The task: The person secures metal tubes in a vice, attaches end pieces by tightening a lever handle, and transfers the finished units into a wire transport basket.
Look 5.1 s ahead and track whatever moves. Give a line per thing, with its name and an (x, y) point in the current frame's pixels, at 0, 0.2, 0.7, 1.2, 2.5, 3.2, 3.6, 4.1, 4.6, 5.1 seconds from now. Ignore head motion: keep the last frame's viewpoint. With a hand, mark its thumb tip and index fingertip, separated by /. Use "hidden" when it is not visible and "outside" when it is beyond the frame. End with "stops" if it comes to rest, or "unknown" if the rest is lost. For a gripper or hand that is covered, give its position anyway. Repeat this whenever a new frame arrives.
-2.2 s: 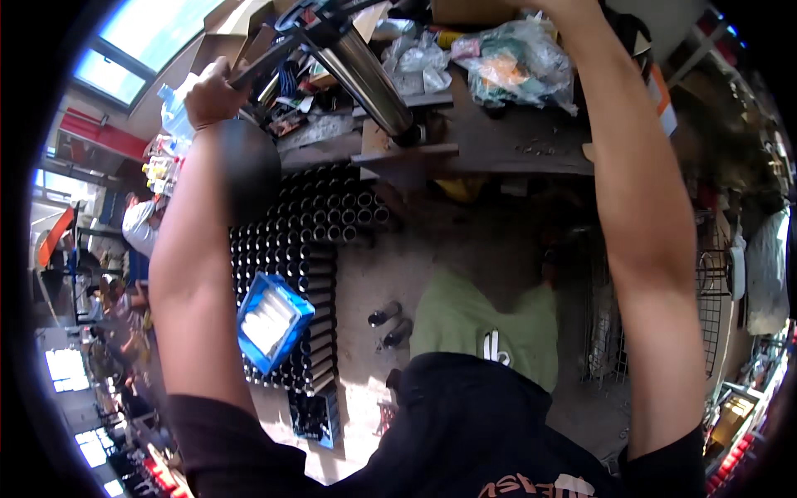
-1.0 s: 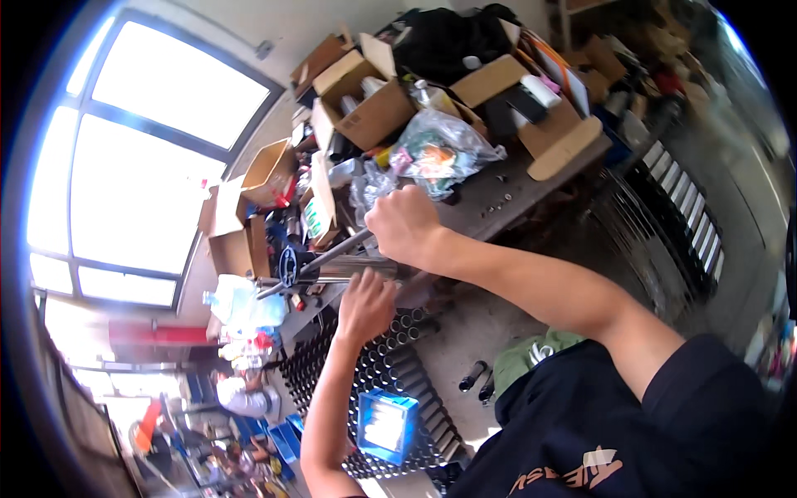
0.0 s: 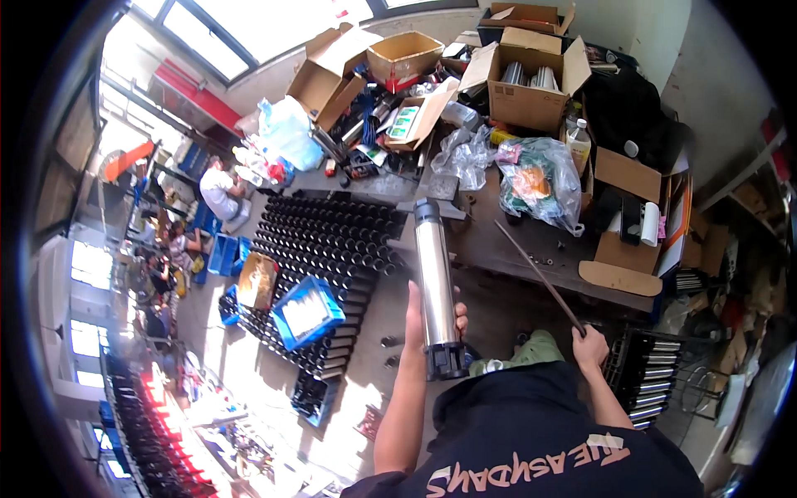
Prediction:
long metal lever bar: (542, 276) (528, 269) (516, 277) (516, 266) (399, 163) (390, 144) (397, 153) (508, 152) (503, 235) (486, 238)
steel tube with black end caps: (436, 284) (435, 289) (416, 274) (419, 270) (396, 204) (396, 204) (396, 204) (395, 190) (390, 220) (394, 226)
left hand: (405, 283)/(454, 291) (404, 278)/(454, 283) (389, 260)/(434, 263) (400, 260)/(441, 257) (269, 213)/(288, 203) (296, 158)/(293, 167) (294, 162)/(289, 167) (371, 196)/(386, 190) (381, 238)/(413, 206) (382, 268)/(428, 224)
right hand: (576, 328)/(582, 331) (579, 312)/(586, 310) (558, 329)/(560, 338) (566, 323)/(577, 337) (492, 146)/(512, 135) (512, 139)/(520, 128) (512, 153)/(520, 144) (591, 162)/(597, 159) (529, 280)/(533, 290) (501, 282)/(503, 290)

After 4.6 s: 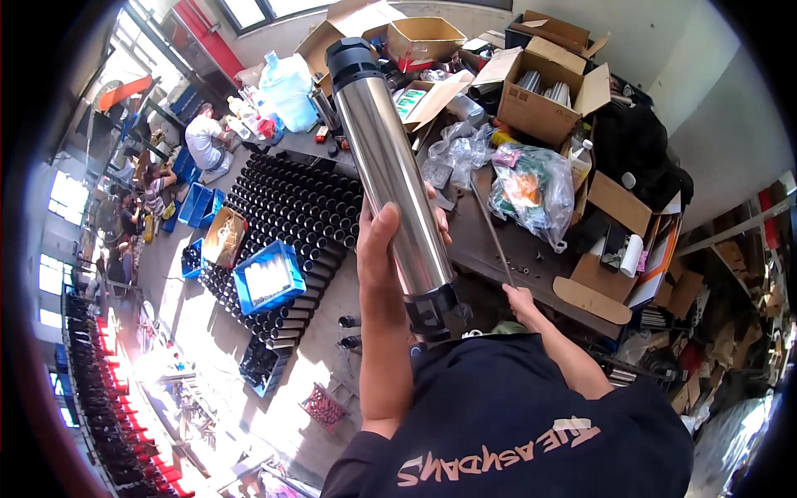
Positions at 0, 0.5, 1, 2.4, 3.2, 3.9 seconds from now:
long metal lever bar: (493, 234) (475, 233) (477, 245) stops
steel tube with black end caps: (395, 189) (396, 198) (394, 229) (399, 242) (560, 310) (575, 457)
left hand: (383, 206)/(419, 182) (373, 240)/(431, 203) (364, 234)/(414, 226) (367, 231)/(419, 245) (554, 296)/(570, 326) unknown
right hand: (504, 285)/(506, 296) (476, 281)/(476, 290) (516, 297)/(520, 303) (517, 366)/(520, 368) (536, 363)/(518, 341) (566, 452)/(557, 456)

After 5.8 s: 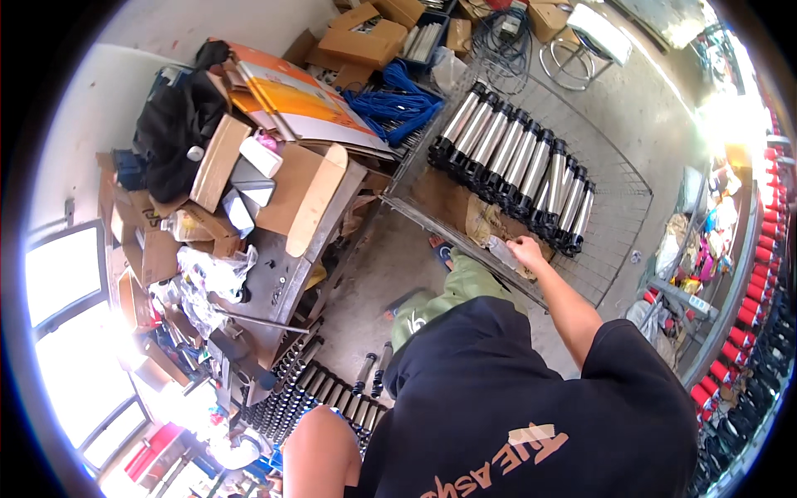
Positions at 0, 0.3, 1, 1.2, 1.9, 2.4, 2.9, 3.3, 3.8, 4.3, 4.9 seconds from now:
long metal lever bar: (264, 321) (264, 321) (264, 321) (266, 319) (271, 310) (276, 303) (260, 338) (250, 362) (226, 373) (214, 452) (152, 323)
steel tube with black end caps: (382, 369) (382, 369) (382, 369) (382, 369) (379, 363) (290, 458) (215, 417) (205, 411) (213, 406) (213, 404) (202, 389)
right hand: (509, 241)/(514, 245) (543, 231)/(553, 233) (543, 208)/(551, 209) (514, 187)/(525, 182) (305, 294)/(311, 287) (337, 287)/(347, 283) (337, 318)/(354, 312) (322, 342)/(337, 334) (287, 345)/(298, 335) (266, 442)/(250, 445) (148, 366)/(146, 362)

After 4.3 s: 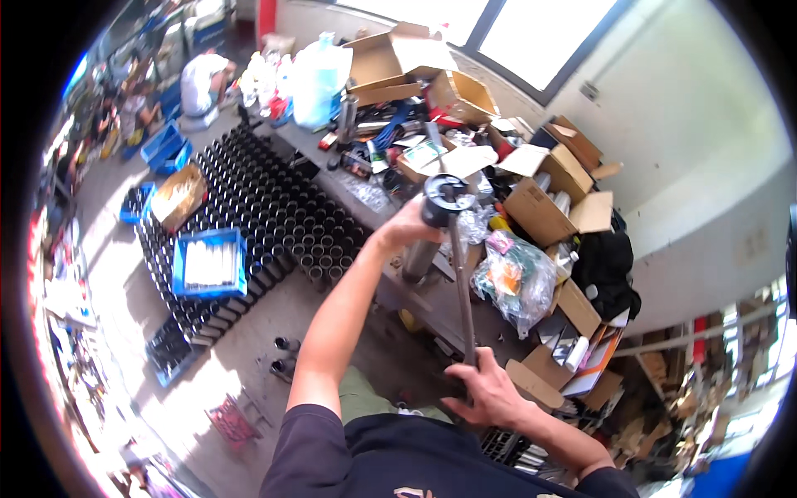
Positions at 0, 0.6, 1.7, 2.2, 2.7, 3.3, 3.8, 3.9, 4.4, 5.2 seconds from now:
long metal lever bar: (460, 268) (527, 202) (445, 264) (489, 241) (334, 270) (487, 236) (501, 204) (545, 234) (471, 220) (431, 195)
steel tube with black end caps: (430, 234) (460, 232) (449, 239) (457, 250) (483, 233) (444, 238) (451, 249) (455, 253) (428, 209) (431, 232)
left hand: (446, 240)/(451, 211) (466, 236)/(453, 213) (474, 237)/(457, 210) (486, 259)/(476, 229) (488, 251)/(472, 223) (473, 233)/(453, 210) (489, 249)/(469, 225) (501, 256)/(482, 231) (441, 223)/(412, 199) (370, 261)/(346, 265)
right hand: (456, 380)/(463, 355) (498, 153)/(494, 146) (459, 353)/(463, 342) (533, 190)/(537, 186) (377, 293)/(360, 295) (519, 340)/(528, 345) (421, 142)/(411, 135) (515, 162)/(510, 156) (512, 307)/(532, 321) (479, 147)/(477, 133)

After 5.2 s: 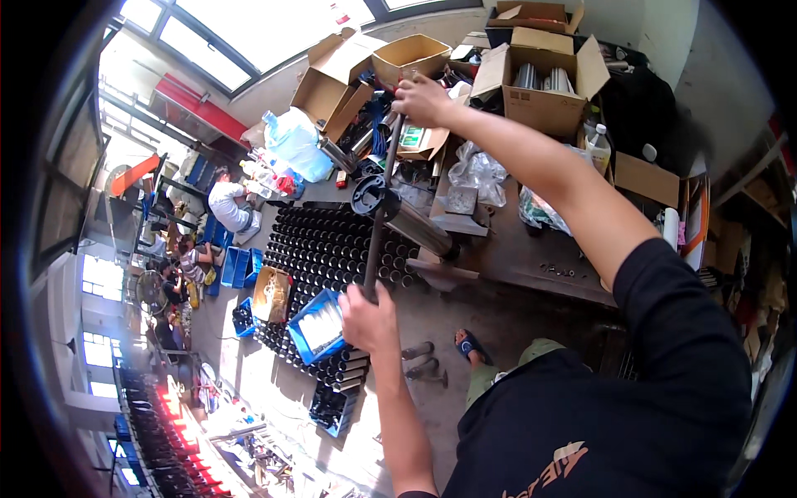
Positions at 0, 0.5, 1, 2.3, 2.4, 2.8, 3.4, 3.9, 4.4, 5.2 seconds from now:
long metal lever bar: (384, 199) (427, 215) (439, 221) (379, 186) (387, 185) (397, 164) (424, 200) (454, 181) (414, 254) (468, 327)
steel tube with black end caps: (408, 224) (408, 224) (408, 224) (408, 224) (408, 224) (408, 224) (408, 224) (408, 224) (414, 224) (355, 240)
left hand: (373, 282)/(359, 295) (326, 213)/(319, 221) (330, 179)/(326, 192) (371, 266)/(359, 275) (356, 256)/(347, 264) (323, 222)/(318, 226) (361, 162)/(353, 154) (364, 143)/(358, 141) (399, 195)/(425, 203) (339, 259)/(414, 258)
right hand: (410, 115)/(397, 106) (515, 196)/(527, 191) (509, 272)/(525, 274) (420, 112)/(422, 109) (425, 113)/(425, 109) (455, 126)/(460, 121) (546, 213)/(565, 209) (540, 230)/(561, 221) (526, 241)/(534, 240) (538, 333)/(545, 343)

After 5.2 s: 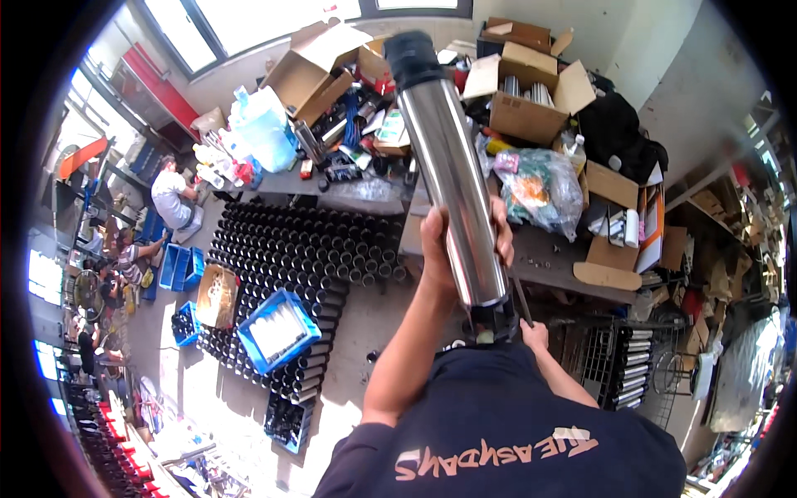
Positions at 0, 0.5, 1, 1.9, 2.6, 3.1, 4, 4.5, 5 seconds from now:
long metal lever bar: (518, 293) (506, 243) (499, 247) stops
steel tube with black end caps: (451, 187) (421, 214) (417, 217) (413, 217) (425, 222) (414, 211) (392, 234) (537, 318) (610, 434)
left hand: (413, 211)/(494, 215) (393, 205)/(431, 207) (388, 214)/(443, 205) (384, 208)/(437, 211) (399, 208)/(444, 208) (392, 214)/(425, 203) (371, 219)/(418, 219) (532, 301)/(535, 313) (556, 376)/(550, 377)
right hand: (520, 320)/(525, 330) (504, 293)/(509, 304) (503, 296)/(498, 303) (528, 316)/(527, 325) (517, 321)/(517, 328) (516, 334)/(517, 340) (516, 356)/(522, 360) (517, 359)/(503, 350) (595, 436)/(587, 439)

